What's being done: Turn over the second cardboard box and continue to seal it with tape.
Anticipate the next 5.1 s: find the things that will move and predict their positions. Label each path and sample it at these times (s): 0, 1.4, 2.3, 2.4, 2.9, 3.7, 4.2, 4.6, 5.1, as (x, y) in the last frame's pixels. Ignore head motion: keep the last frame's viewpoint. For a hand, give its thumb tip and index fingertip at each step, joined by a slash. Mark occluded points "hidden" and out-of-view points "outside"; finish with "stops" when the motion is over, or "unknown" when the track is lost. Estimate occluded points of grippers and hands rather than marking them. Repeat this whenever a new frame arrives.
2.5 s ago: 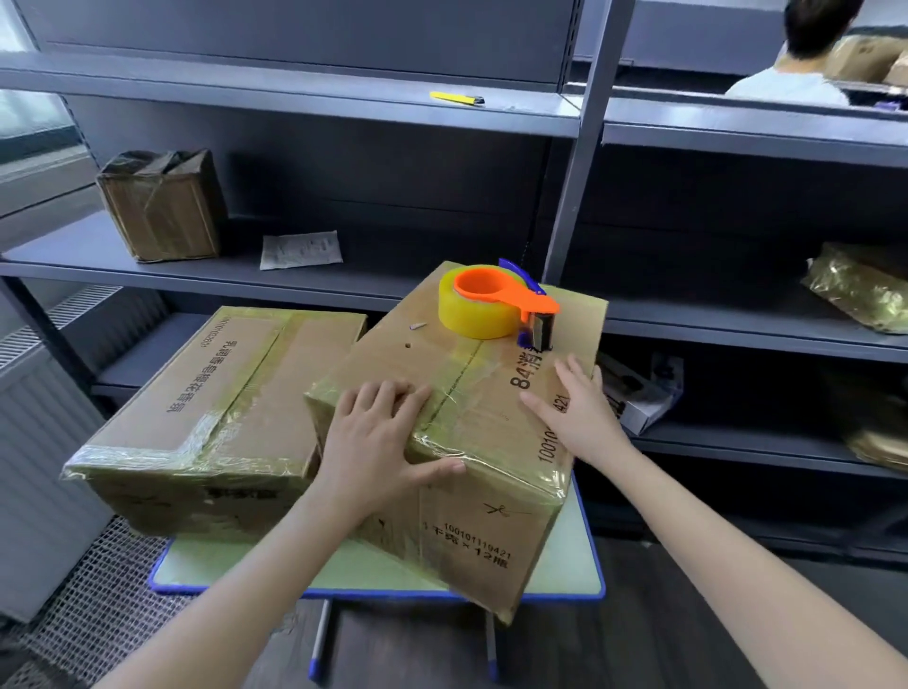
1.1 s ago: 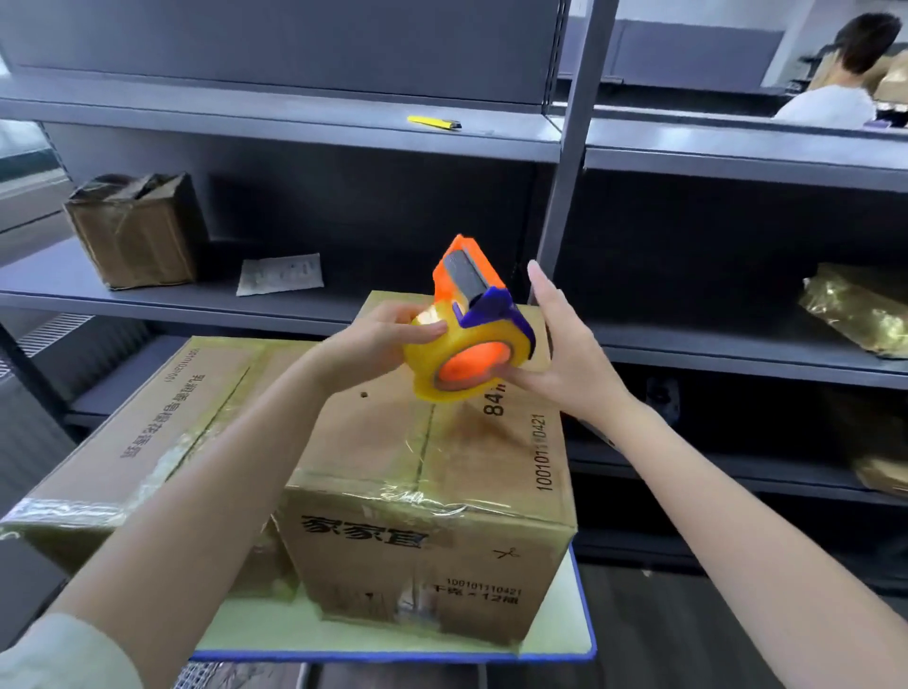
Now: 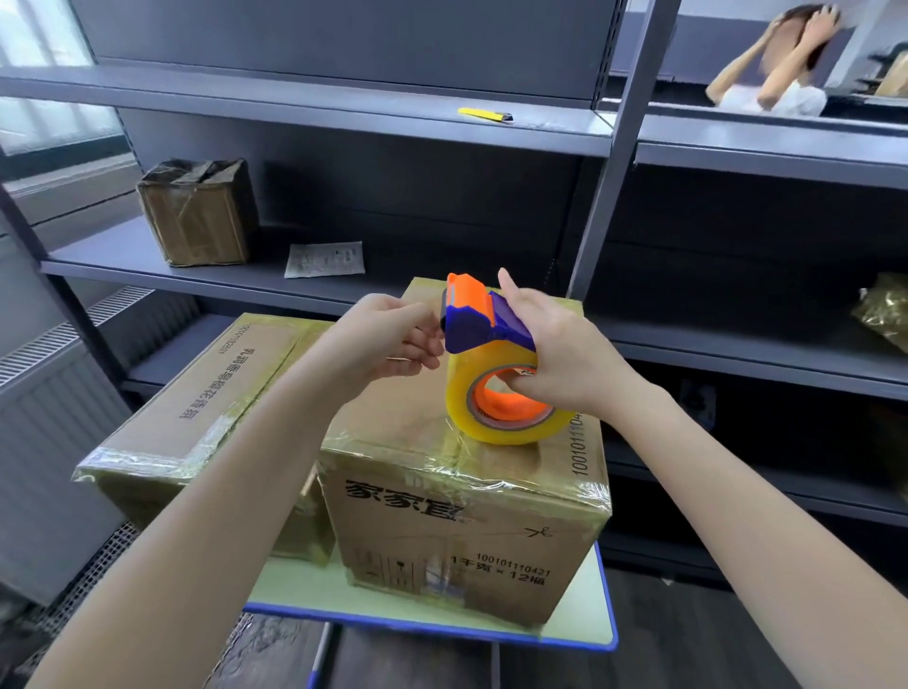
orange and blue tape dispenser with yellow tape: (499, 367) (513, 472) (512, 465) (513, 464) (515, 466) (533, 473) (694, 494) (712, 486) (686, 488)
left hand: (431, 325)/(444, 338) (303, 420)/(285, 449) (325, 460)/(303, 483) (326, 458)/(305, 483) (397, 483)/(388, 433) (437, 477)/(429, 436) (441, 467)/(422, 429) (562, 496)/(533, 448) (528, 461)/(505, 431)
right hand: (492, 371)/(498, 264) (503, 443)/(411, 383) (486, 421)/(406, 375) (487, 421)/(410, 375) (487, 422)/(412, 377) (512, 435)/(428, 385) (646, 459)/(556, 412) (666, 453)/(590, 400) (657, 467)/(588, 410)

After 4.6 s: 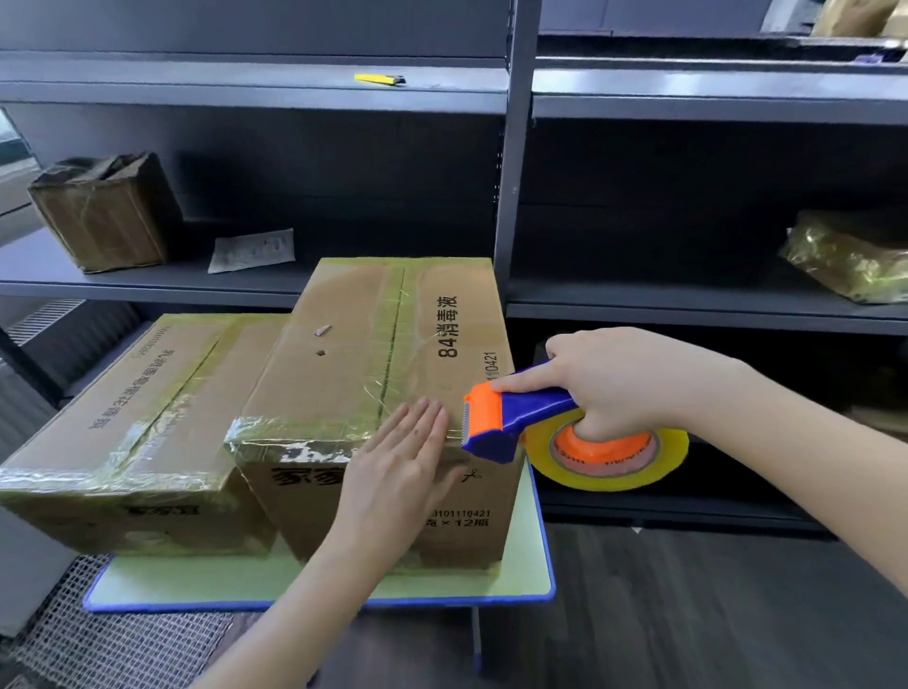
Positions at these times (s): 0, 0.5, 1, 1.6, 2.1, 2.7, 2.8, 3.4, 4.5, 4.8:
orange and blue tape dispenser with yellow tape: (575, 429) (550, 437) (591, 422) (613, 441) (588, 461) (578, 483) (570, 476) (560, 387) (373, 335) (380, 334)
left hand: (458, 459)/(434, 415) (414, 428)/(402, 401) (437, 446)/(412, 395) (460, 433)/(456, 408) (450, 460)/(462, 411) (488, 421)/(462, 410) (467, 416)/(458, 406) (479, 416)/(466, 408) (242, 414)/(261, 401) (142, 426)/(174, 418)
right hand: (544, 404)/(465, 359) (539, 418)/(463, 369) (569, 417)/(501, 367) (599, 428)/(529, 377) (577, 446)/(500, 402) (564, 462)/(500, 422) (555, 456)/(496, 414) (518, 386)/(514, 317) (371, 368)/(357, 308) (302, 395)/(244, 362)

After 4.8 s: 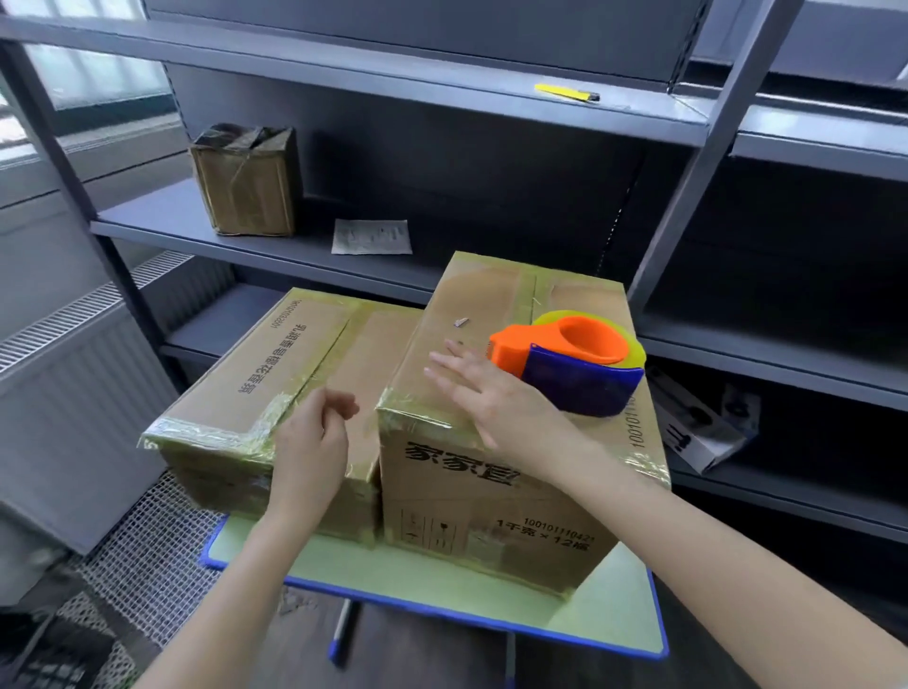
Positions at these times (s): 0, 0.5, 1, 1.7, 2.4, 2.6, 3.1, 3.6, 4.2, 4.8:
left hand: (330, 410)/(358, 407) (387, 411)/(387, 430) (370, 415)/(368, 426) (438, 424)/(452, 398) (538, 454)/(537, 424) (610, 465)/(604, 435) (662, 477)/(658, 455) (671, 494)/(655, 458) (661, 476)/(659, 460) (663, 479)/(661, 464)
right hand: (479, 407)/(431, 365) (390, 410)/(376, 366) (395, 426)/(377, 382) (479, 436)/(454, 389) (568, 460)/(545, 403) (620, 478)/(590, 435) (671, 476)/(641, 426) (650, 484)/(633, 421) (643, 495)/(632, 422) (649, 479)/(632, 423)

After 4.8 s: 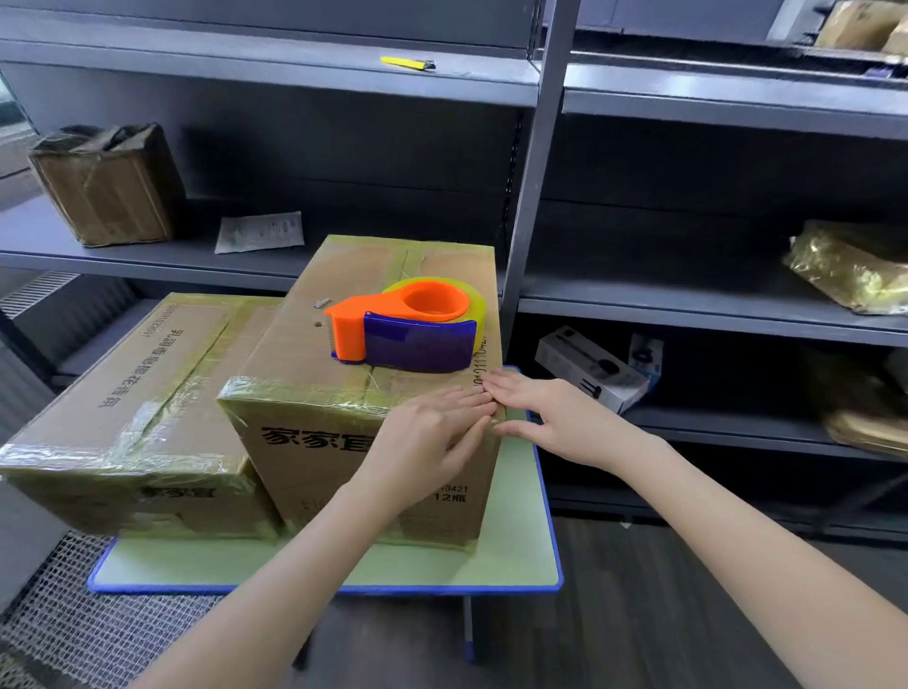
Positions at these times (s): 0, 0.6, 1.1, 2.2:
orange and blue tape dispenser with yellow tape: (407, 324) (404, 326) (333, 295) (165, 401)
left hand: (488, 420)/(496, 408) (418, 379)/(425, 382) (354, 323)/(358, 323) (192, 402)/(182, 386)
right hand: (489, 424)/(477, 375) (409, 347)/(420, 308) (341, 306)/(351, 308) (204, 379)/(215, 353)

